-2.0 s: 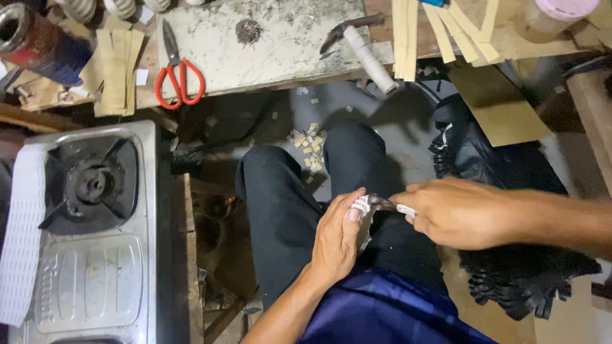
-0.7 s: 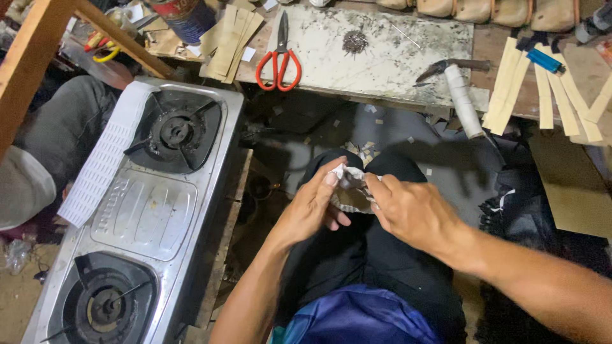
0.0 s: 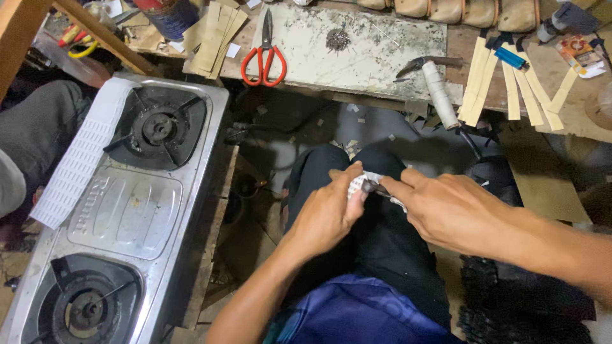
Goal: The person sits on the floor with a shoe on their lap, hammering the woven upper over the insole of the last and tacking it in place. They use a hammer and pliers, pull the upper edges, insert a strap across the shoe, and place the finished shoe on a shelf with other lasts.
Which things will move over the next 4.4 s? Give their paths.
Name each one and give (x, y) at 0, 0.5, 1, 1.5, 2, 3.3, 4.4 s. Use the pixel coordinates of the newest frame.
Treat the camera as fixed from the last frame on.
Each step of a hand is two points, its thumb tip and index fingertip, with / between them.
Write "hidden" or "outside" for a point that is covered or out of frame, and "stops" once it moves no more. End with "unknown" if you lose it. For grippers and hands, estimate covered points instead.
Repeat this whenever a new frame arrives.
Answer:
white woven shoe on a last: (363, 189) (355, 185) (354, 187) (348, 198) (344, 202) (358, 192) (353, 194)
pliers with white-wrapped handles: (384, 192) (373, 198) (372, 201) (368, 182) (353, 186) (364, 222) (357, 229)
left hand: (360, 194)/(357, 166) (348, 183)/(348, 160) (346, 183)/(350, 162) (337, 196)/(341, 173) (335, 203)/(332, 171) (343, 205)/(344, 176) (337, 210)/(338, 184)
right hand: (414, 213)/(386, 179) (376, 216)/(370, 192) (374, 211)/(368, 177) (356, 200)/(360, 180) (354, 201)/(354, 183) (365, 233)/(362, 201) (360, 245)/(355, 211)

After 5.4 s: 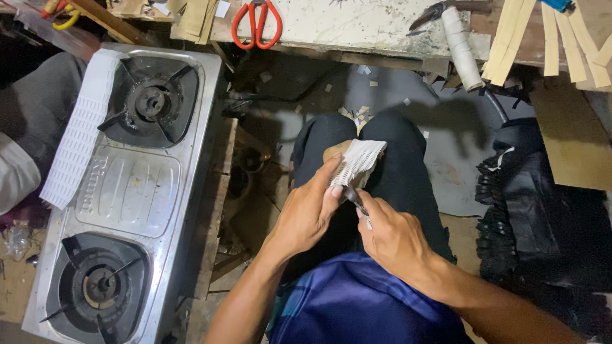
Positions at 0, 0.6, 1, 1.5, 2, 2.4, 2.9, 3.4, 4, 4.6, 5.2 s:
white woven shoe on a last: (353, 166) (363, 167) (357, 165) (355, 167) (356, 163) (358, 164) (356, 165) (353, 163) (354, 156) (342, 181) (354, 183)
pliers with white-wrapped handles: (361, 208) (385, 217) (367, 209) (362, 228) (369, 204) (364, 213) (356, 217) (356, 211) (349, 192) (357, 245) (360, 237)
left hand: (338, 191)/(336, 157) (362, 213)/(361, 166) (346, 193)/(348, 161) (335, 197)/(337, 166) (340, 199)/(342, 163) (336, 201)/(346, 173) (329, 196)/(339, 171) (332, 193)/(337, 173) (320, 181)/(327, 163) (299, 157)/(311, 154) (344, 133)/(345, 124)
right hand: (360, 216)/(358, 194) (396, 237)/(383, 201) (369, 221)/(367, 188) (361, 232)/(350, 229) (371, 219)/(358, 201) (368, 224)/(363, 204) (354, 227)/(347, 225) (355, 222)/(362, 222) (350, 198)/(350, 191) (368, 233)/(367, 215) (450, 58)/(471, 18)

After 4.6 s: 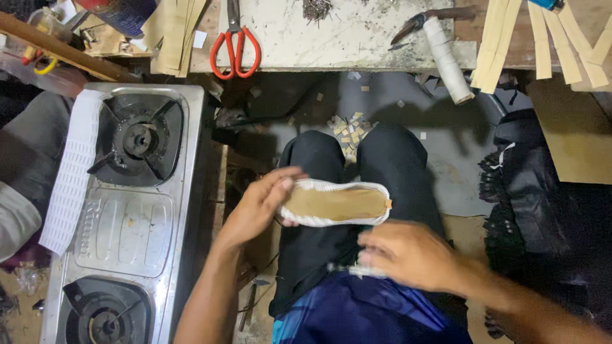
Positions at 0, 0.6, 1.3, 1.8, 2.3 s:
white woven shoe on a last: (336, 204) (349, 204) (356, 208) stops
hammer with white-wrapped handle: (444, 54) (441, 45) (432, 198) (428, 185) (415, 188)
left hand: (289, 184)/(302, 178) (333, 154)/(334, 143) (372, 157)/(376, 148) stops
right hand: (366, 257)/(364, 237) (436, 66)/(454, 24) (421, 209)/(431, 184) (413, 203)/(420, 176) (408, 208)/(407, 173)

